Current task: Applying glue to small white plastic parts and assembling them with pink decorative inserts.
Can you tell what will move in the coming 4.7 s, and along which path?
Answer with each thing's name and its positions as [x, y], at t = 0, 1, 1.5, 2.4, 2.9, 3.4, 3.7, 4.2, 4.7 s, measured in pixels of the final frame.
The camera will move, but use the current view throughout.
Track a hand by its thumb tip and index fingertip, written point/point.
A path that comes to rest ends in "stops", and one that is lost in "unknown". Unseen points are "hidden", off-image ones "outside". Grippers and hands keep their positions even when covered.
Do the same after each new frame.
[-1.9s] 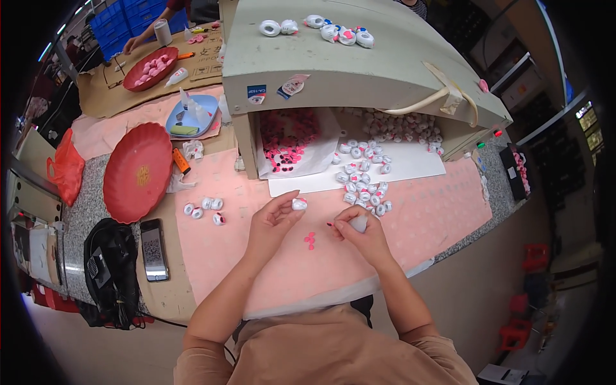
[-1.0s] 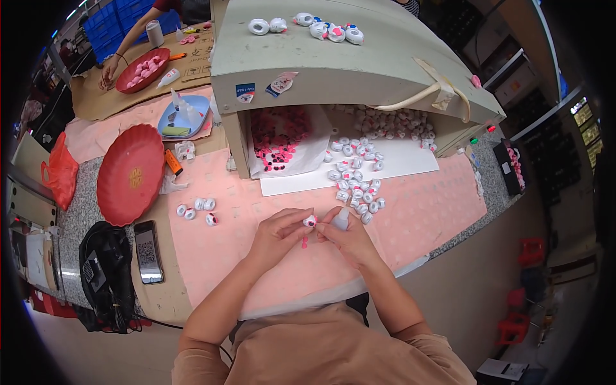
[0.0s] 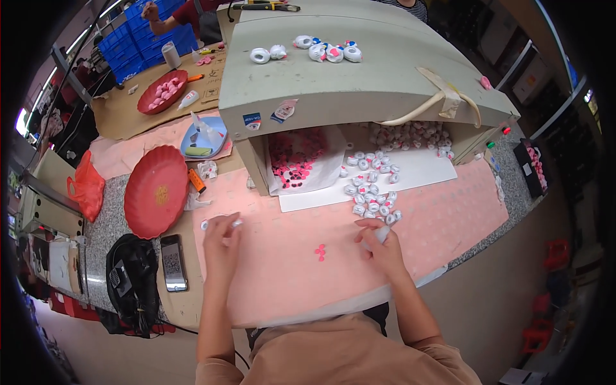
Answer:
translucent glue bottle: [379, 235] [367, 231] [348, 244] [345, 245] [346, 245] [348, 239] [340, 254] [352, 236] [345, 241]
small white plastic part: [236, 223] [209, 215] stops
small white plastic part: hidden [310, 220] [303, 234] [305, 234] [306, 233] [304, 232] [276, 216] [304, 235] [311, 243]
left hand: [242, 230]/[240, 216] [304, 224]/[308, 211] [305, 242]/[304, 228] [305, 244]/[305, 229] [304, 244]/[304, 229] [303, 242]/[302, 227] [279, 223]/[276, 205] [304, 241]/[303, 223] [313, 249]/[315, 230]
right hand: [361, 233]/[358, 226] [363, 231]/[364, 229] [340, 246]/[346, 240] [338, 246]/[345, 242] [337, 247]/[344, 241] [339, 243]/[346, 237] [329, 261]/[329, 253] [333, 244]/[332, 242] [330, 244]/[327, 241]

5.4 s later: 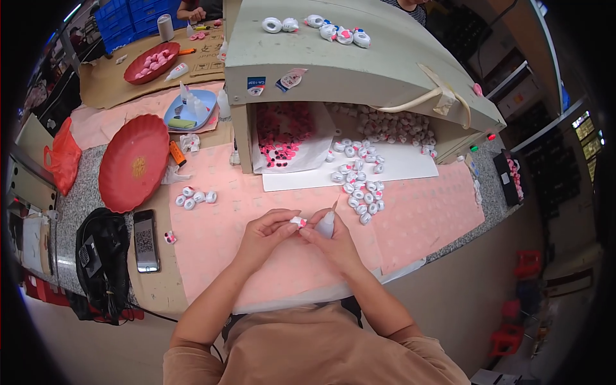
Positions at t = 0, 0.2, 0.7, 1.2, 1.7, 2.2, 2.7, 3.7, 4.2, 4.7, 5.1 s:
translucent glue bottle: [325, 225] [322, 224] [339, 223] [363, 228] [342, 216] [327, 230] [324, 232] [330, 229] [325, 231] [320, 227] [335, 227]
small white plastic part: [298, 221] [300, 223] [259, 208] [216, 188] stops
small white plastic part: hidden hidden hidden hidden [278, 209] [284, 220] [285, 221] [284, 221] [264, 201] [267, 211] [294, 226]
left hand: [293, 229]/[298, 214] [291, 227]/[298, 215] [256, 215]/[257, 199] [339, 186]/[348, 174] [279, 215]/[282, 200] [285, 228]/[286, 209] [285, 229]/[287, 209] [285, 230]/[285, 212] [266, 210]/[264, 192] [269, 219]/[267, 200] [291, 236]/[293, 215]
right hand: [304, 230]/[311, 223] [300, 231]/[303, 219] [323, 223]/[317, 215] [353, 235]/[359, 226] [340, 216]/[340, 215] [318, 232]/[328, 224] [314, 233]/[324, 224] [321, 229]/[328, 225] [310, 233]/[315, 223] [307, 231]/[306, 226] [315, 232]/[310, 230]

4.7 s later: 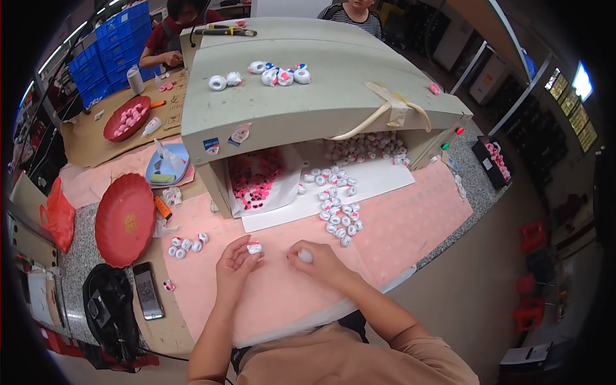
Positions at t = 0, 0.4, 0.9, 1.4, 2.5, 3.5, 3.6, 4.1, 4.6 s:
translucent glue bottle: [305, 256] [318, 254] [309, 257] [306, 258] [385, 227] [356, 213] [356, 214] [354, 217] [317, 205]
small white plastic part: [254, 248] [281, 258] [283, 263] [284, 260] [184, 276] stops
left hand: [255, 256]/[252, 239] [279, 268]/[278, 248] [281, 271]/[283, 252] [279, 268]/[281, 255] [310, 227]/[312, 205] [271, 151]/[264, 144] [274, 147]/[265, 142] [273, 163]/[267, 153] [242, 219]/[233, 202]
right hand: [294, 261]/[292, 257] [300, 262]/[295, 260] [293, 267]/[295, 264] [288, 266]/[290, 256] [372, 217]/[371, 210] [344, 208]/[346, 201] [344, 209]/[346, 202] [344, 210]/[346, 203] [310, 209]/[309, 199]

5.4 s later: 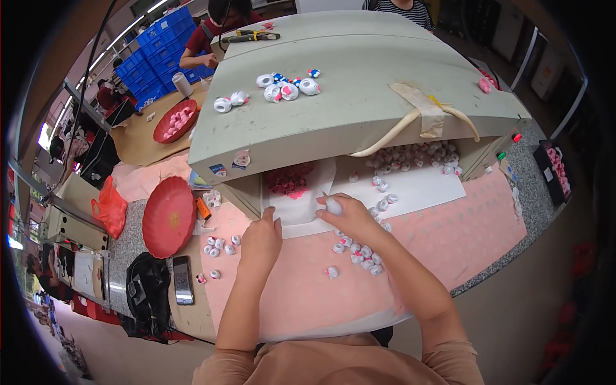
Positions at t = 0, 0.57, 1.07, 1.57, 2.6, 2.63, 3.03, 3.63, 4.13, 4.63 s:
translucent glue bottle: [333, 206] [356, 223] [400, 234] [349, 289] [361, 287] [361, 281] [304, 292] [309, 282] [312, 273] [344, 265]
small white plastic part: hidden hidden hidden hidden [331, 248] [333, 241] [278, 246] [279, 244] [279, 249] [292, 257]
left hand: [277, 216]/[273, 208] [308, 159]/[296, 148] [292, 155]/[285, 151] [303, 151]/[291, 143] [332, 250]/[337, 238] [332, 249]/[338, 238] [281, 250]/[282, 239] [281, 250]/[280, 236] [281, 257]/[280, 244] [297, 264]/[292, 250]
right hand: [320, 213]/[321, 202] [343, 226]/[343, 207] [389, 228]/[390, 219] [331, 294]/[324, 282] [353, 285]/[361, 273] [351, 285]/[358, 273] [297, 303]/[298, 284] [289, 299]/[289, 277] [303, 284]/[306, 265] [337, 266]/[342, 260]

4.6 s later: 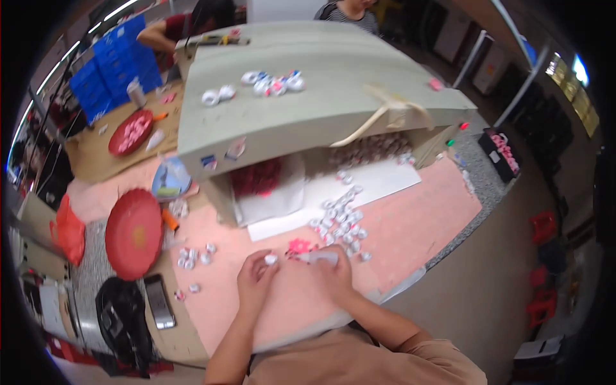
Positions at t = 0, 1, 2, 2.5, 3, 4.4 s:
translucent glue bottle: [322, 258] [311, 267] [312, 268] [313, 268] [315, 267] [323, 271]
right hand: [317, 259]/[320, 253] [304, 271]/[310, 262] [304, 270]/[312, 262] [304, 270]/[312, 262] [308, 267]/[314, 263] [317, 271]/[317, 265]

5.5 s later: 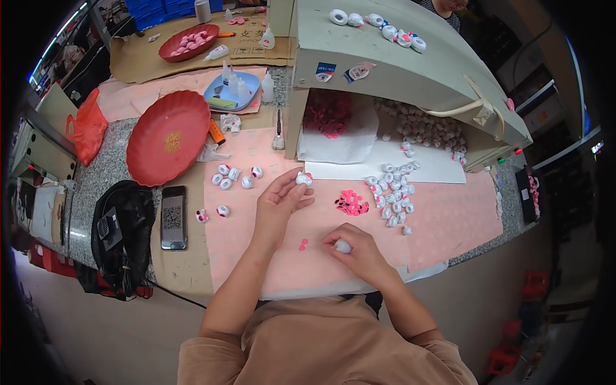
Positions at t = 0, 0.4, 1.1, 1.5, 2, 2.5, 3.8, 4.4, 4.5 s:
translucent glue bottle: [343, 246] [322, 252] [371, 224] [369, 222] [368, 226] [363, 224] [387, 228] [366, 234] [365, 233]
small white plastic part: [304, 179] [297, 180] [341, 214] [341, 216] [342, 220] [342, 219] [262, 183] stops
small white plastic part: hidden hidden hidden hidden hidden hidden [353, 196] [328, 213] [323, 215]
small pink insert: [304, 242] [318, 235] [344, 222] [341, 221] [340, 224] [343, 222] hidden hidden hidden
left hand: [302, 189]/[301, 171] [299, 190]/[297, 173] [334, 223]/[338, 206] [334, 225]/[339, 208] [335, 226]/[340, 211] [331, 224]/[336, 212] [351, 206]/[354, 189] unknown
right hand: [328, 248]/[328, 240] [313, 259]/[312, 247] [352, 226]/[351, 222] [350, 227]/[354, 219] [348, 229]/[356, 215] [341, 229]/[346, 216] [384, 229]/[383, 223] [357, 235]/[367, 226] [356, 235]/[366, 226]

